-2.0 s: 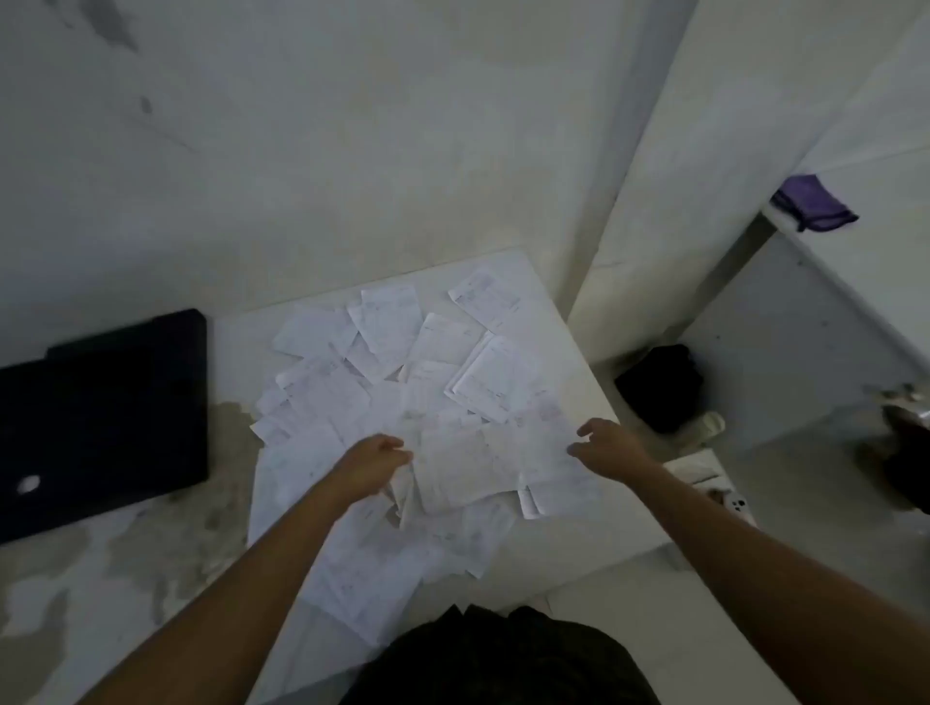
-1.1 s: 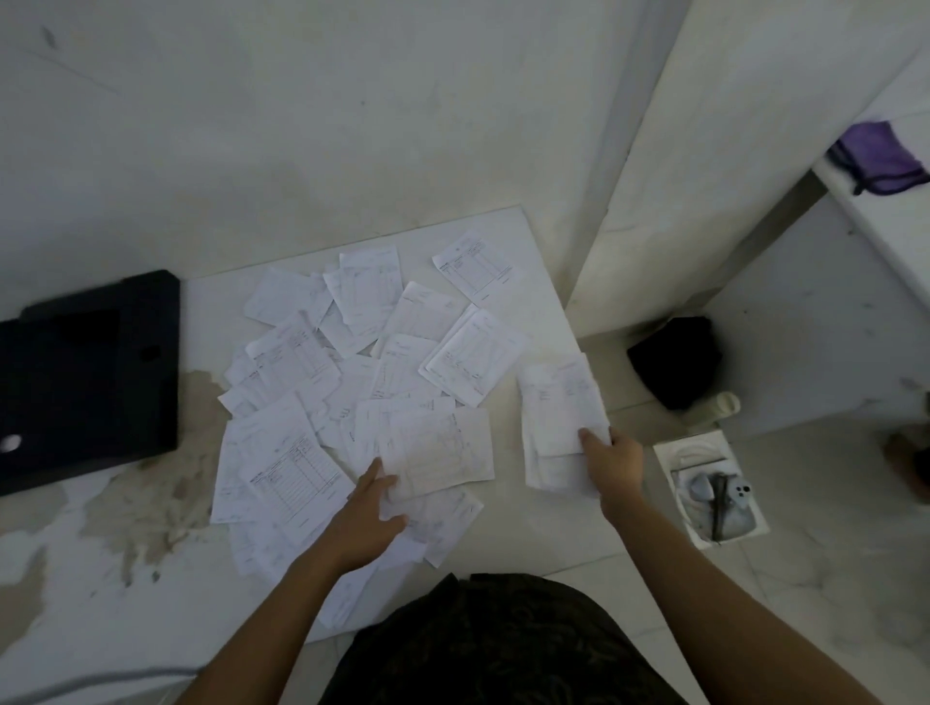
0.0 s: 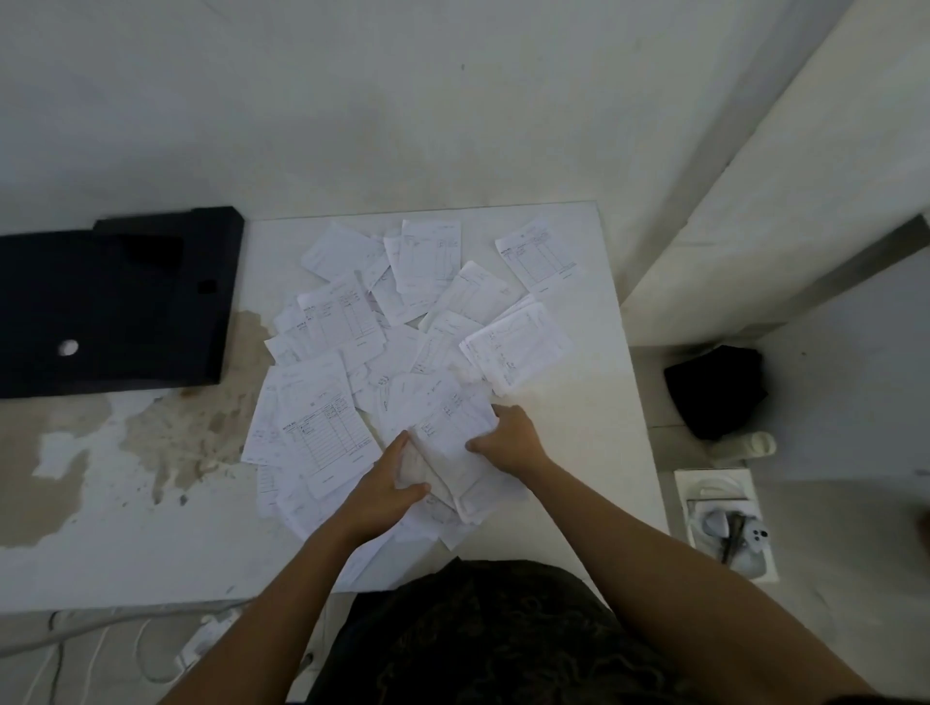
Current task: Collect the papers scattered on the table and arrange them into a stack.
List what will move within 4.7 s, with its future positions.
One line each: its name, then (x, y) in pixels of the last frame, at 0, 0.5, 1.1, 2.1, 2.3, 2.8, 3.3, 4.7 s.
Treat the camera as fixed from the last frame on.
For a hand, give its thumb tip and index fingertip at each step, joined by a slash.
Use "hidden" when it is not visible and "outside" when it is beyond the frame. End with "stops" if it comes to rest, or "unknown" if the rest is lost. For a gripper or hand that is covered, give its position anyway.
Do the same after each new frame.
stack of white paper receipts: (462, 448) (455, 456) (462, 413) (271, 407) (305, 408) (277, 386) (255, 359) (273, 379)
left hand: (429, 482)/(407, 429) (431, 483)/(406, 432) (389, 442)/(371, 413) (229, 367)/(257, 370) (216, 341)/(247, 347) (243, 368)/(279, 347) (230, 348)/(250, 325) (266, 407)/(266, 388)
right hand: (471, 446)/(485, 438) (461, 435)/(495, 399) (495, 407)/(495, 404) (301, 415)/(312, 392) (324, 413)/(344, 390) (309, 364)/(336, 335) (347, 351)/(328, 349) (298, 401)/(306, 401)

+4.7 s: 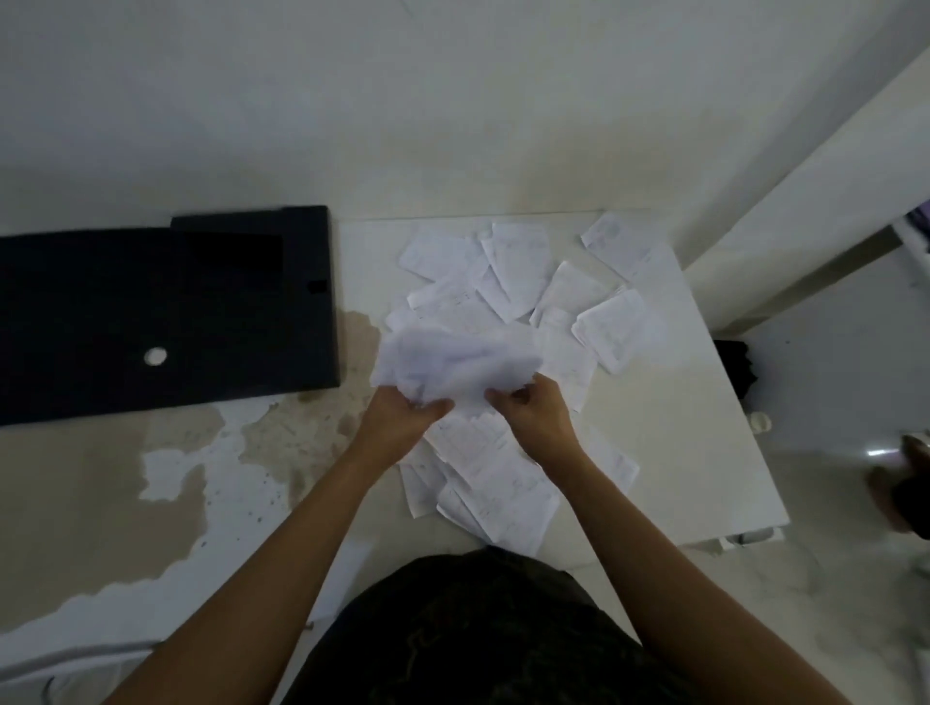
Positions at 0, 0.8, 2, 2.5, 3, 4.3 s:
stack of white paper receipts: (462, 371) (469, 388) (491, 367) (573, 469) (609, 471) (502, 463)
left hand: (450, 399)/(440, 382) (446, 397)/(449, 390) (485, 372)/(486, 362) (459, 460)/(447, 433) (451, 486)/(448, 459) (407, 471)/(383, 448)
right hand: (490, 390)/(490, 391) (512, 360)/(499, 356) (485, 387)/(504, 369) (592, 491)/(605, 473) (631, 485)/(628, 476) (526, 458)/(531, 449)

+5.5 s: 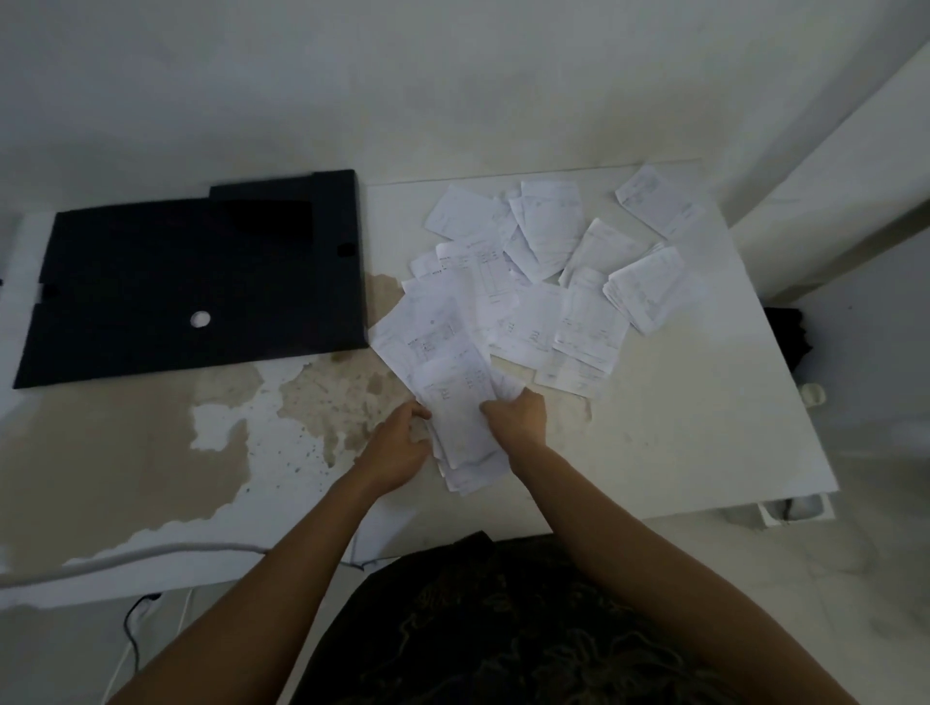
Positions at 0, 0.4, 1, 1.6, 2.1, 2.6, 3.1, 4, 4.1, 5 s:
stack of white paper receipts: (462, 407) (477, 415) (531, 407) (536, 398) (521, 353) (514, 360) (521, 376) (504, 357) stops
left hand: (424, 442)/(429, 417) (430, 415)/(422, 415) (519, 406)/(513, 394) (519, 396)/(520, 382) (497, 387)/(494, 376) (494, 378)/(488, 376) (502, 379)/(495, 365) (479, 329)/(478, 330) (472, 328)/(474, 326) (478, 333)/(495, 330)
right hand: (491, 411)/(496, 406) (496, 419)/(501, 404) (590, 369)/(579, 361) (572, 364)/(562, 349) (562, 329)/(561, 318) (554, 322)/(547, 330) (666, 290)/(661, 289) (599, 300)/(558, 328) (591, 316)/(555, 338) (567, 339)/(570, 341)

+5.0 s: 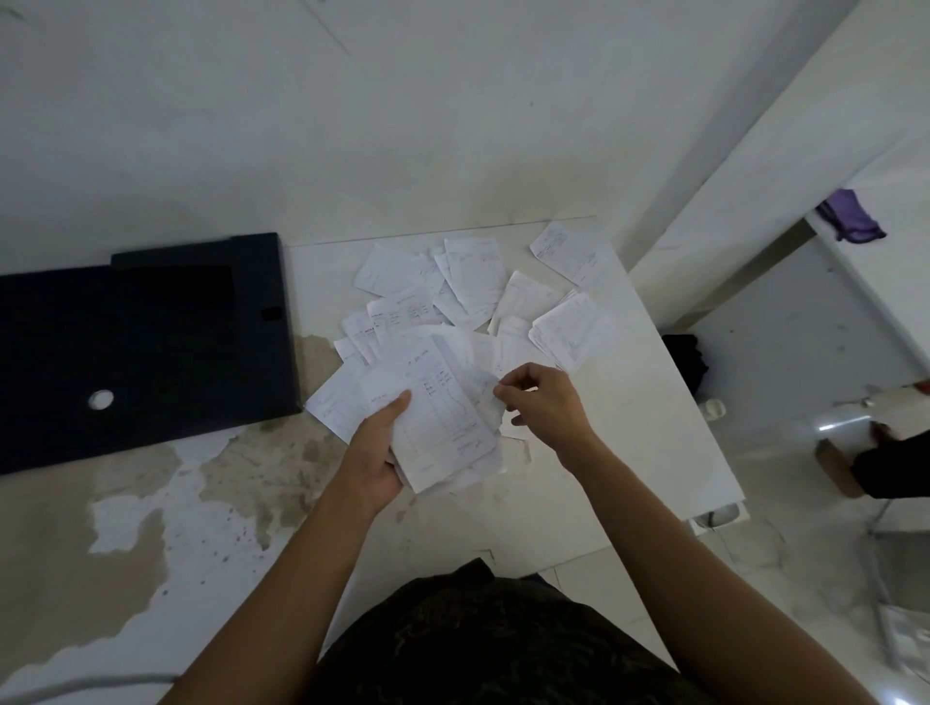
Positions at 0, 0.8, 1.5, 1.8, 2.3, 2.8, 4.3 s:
stack of white paper receipts: (436, 414) (435, 405) (451, 408) (450, 393) (442, 414) (452, 415) (434, 423)
left hand: (415, 393)/(431, 386) (413, 385)/(431, 376) (440, 389)/(446, 380) (436, 397)/(437, 392) (427, 419)/(427, 413) (438, 422)/(431, 398) (413, 397)/(414, 389)
right hand: (500, 390)/(502, 392) (498, 358)/(502, 366) (467, 386)/(469, 383) (476, 393)/(473, 387) (465, 419)/(465, 401) (468, 431)/(482, 387) (462, 445)/(462, 428)

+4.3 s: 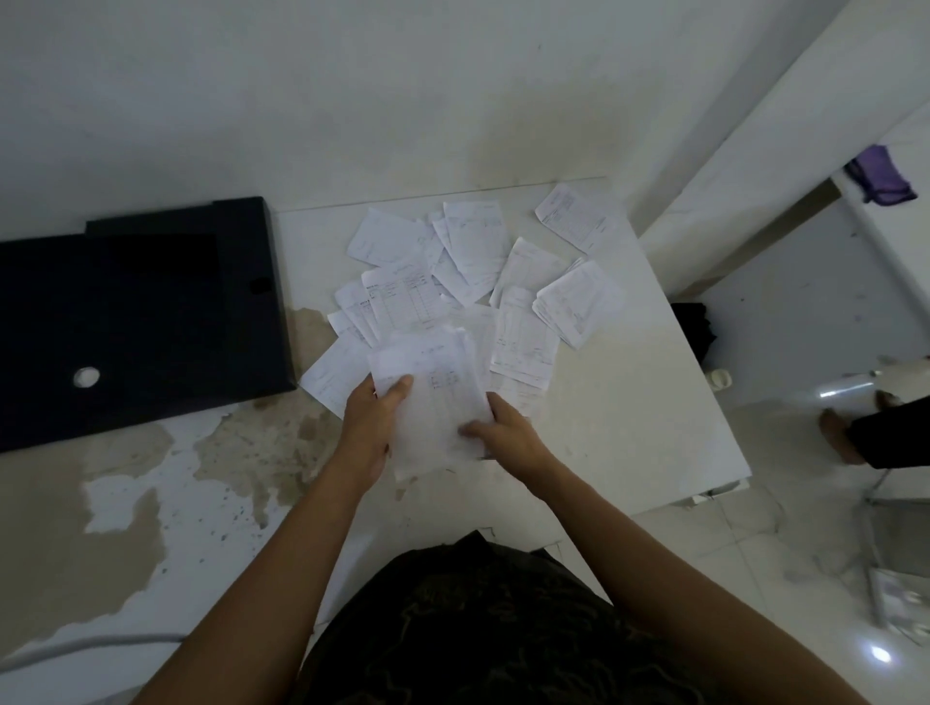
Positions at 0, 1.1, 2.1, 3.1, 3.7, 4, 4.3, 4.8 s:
stack of white paper receipts: (433, 401) (443, 429) (416, 407) (508, 359) (542, 340) (490, 344) (441, 348) (435, 366)
left hand: (410, 375)/(411, 366) (436, 423)/(437, 413) (354, 429)/(333, 398) (464, 405)/(451, 365) (421, 394)/(407, 349) (395, 379)/(384, 342) (390, 391)/(373, 353) (393, 377)/(375, 361)
right hand: (461, 425)/(462, 406) (447, 417)/(448, 402) (418, 393)/(428, 390) (515, 352)/(525, 347) (547, 337)/(550, 328) (493, 330)/(502, 336) (446, 337)/(455, 335) (443, 361)/(450, 350)

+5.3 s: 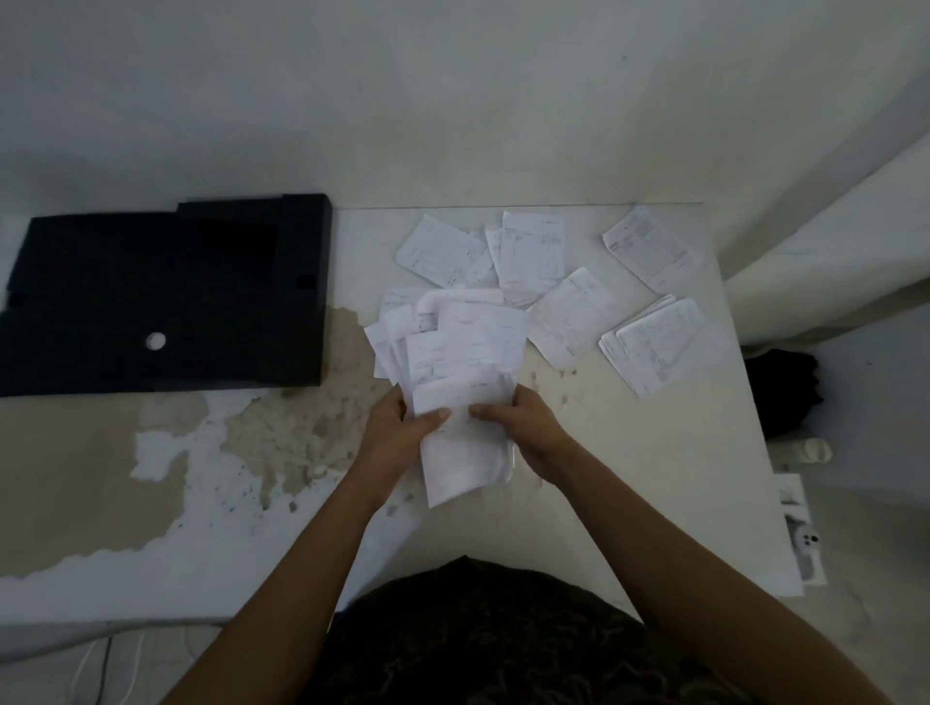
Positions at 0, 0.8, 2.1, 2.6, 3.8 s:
stack of white paper receipts: (461, 407) (464, 427) (436, 429) (463, 412) (434, 417)
left hand: (447, 407)/(439, 379) (445, 446)/(442, 431) (416, 397)/(439, 404) (405, 393)/(447, 395) (429, 390)/(442, 385)
right hand: (470, 410)/(473, 391) (484, 443)/(505, 397) (457, 449)/(462, 435) (489, 419)/(481, 408) (475, 429)/(471, 409)

